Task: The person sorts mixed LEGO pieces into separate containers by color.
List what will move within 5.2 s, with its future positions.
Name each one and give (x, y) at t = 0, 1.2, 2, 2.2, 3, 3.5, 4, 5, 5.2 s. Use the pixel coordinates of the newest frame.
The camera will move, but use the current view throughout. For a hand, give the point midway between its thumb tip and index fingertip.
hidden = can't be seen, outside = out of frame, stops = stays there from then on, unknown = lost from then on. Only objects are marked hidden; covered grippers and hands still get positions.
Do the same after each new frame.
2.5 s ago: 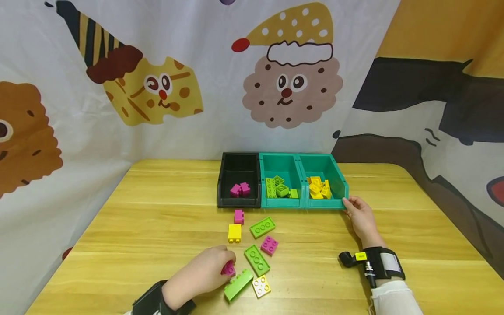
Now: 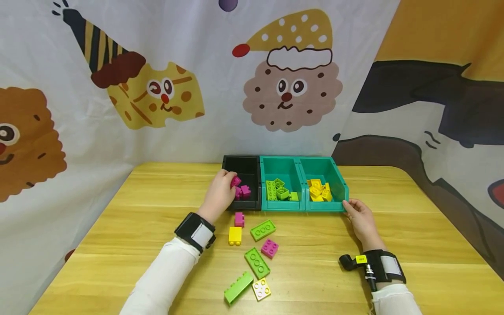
small magenta brick: (235, 181) hidden hidden hidden (233, 196) stops
left hand: (238, 181) (244, 182) (249, 179) (258, 183) (275, 225) (273, 247) (267, 274) (246, 290) (244, 291)

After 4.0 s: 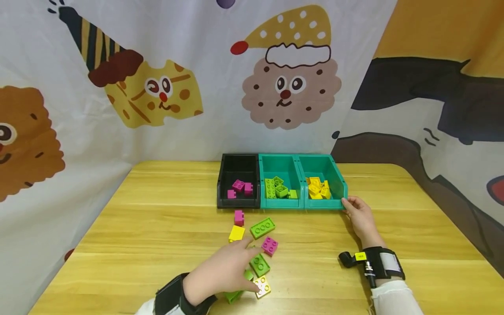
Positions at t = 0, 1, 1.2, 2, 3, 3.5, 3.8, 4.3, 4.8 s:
long tall green brick: (237, 291) (240, 283) (241, 282) (238, 268) (249, 228) (258, 205) (264, 191) (274, 187) (281, 187)
left hand: (265, 272) (245, 288) (244, 288) (238, 278) (249, 232) (258, 208) (262, 199) (273, 194) (283, 191)

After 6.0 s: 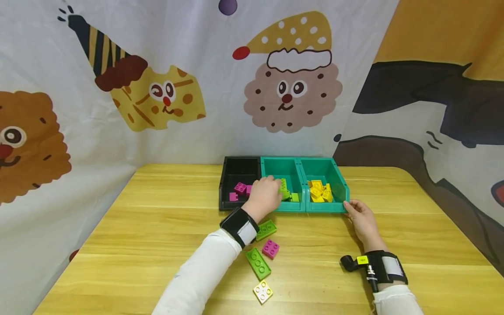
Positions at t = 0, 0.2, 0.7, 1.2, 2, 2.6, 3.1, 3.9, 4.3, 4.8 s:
small magenta brick: (242, 221) (242, 221) (242, 221) (242, 221) (240, 219) (241, 219) (242, 217) (242, 187) (233, 181) (236, 184)
left hand: (284, 190) (281, 186) (260, 198) (248, 214) (244, 219) (244, 220) (246, 219) (246, 191) (237, 183) (239, 185)

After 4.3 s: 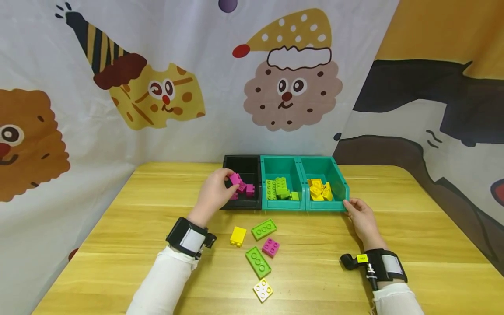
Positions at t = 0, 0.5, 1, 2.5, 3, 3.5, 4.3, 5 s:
small magenta brick: (235, 179) (238, 182) (241, 191) stops
left hand: (238, 181) (240, 183) (244, 193) (249, 210) (247, 221) (249, 235) (244, 239) (244, 238)

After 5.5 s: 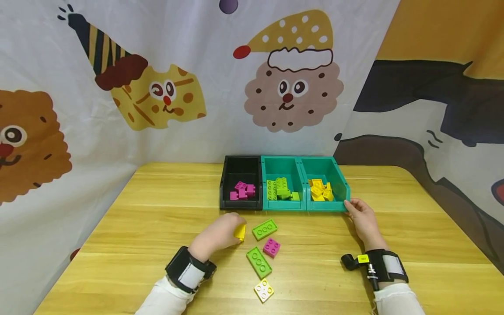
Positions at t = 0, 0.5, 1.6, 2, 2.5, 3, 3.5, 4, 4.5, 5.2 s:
square yellow brick: (240, 232) (258, 209) (306, 186) (318, 189) (317, 185) (316, 179) stops
left hand: (245, 234) (265, 211) (311, 187) (322, 191) (320, 197) (319, 202) (310, 207) (284, 218) (271, 227) (268, 230)

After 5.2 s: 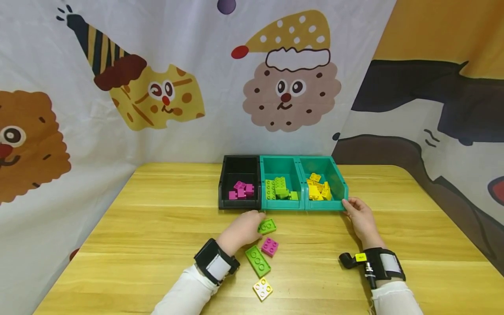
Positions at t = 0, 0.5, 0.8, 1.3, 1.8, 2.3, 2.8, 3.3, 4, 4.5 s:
flat green plate: (265, 227) (265, 228) (267, 227) (272, 219) (273, 191) (275, 175) (276, 178) (275, 177) (268, 175) (268, 175)
left hand: (267, 229) (264, 232) (264, 232) (269, 224) (273, 193) (276, 179) (275, 180) (276, 188) (277, 183) (276, 192)

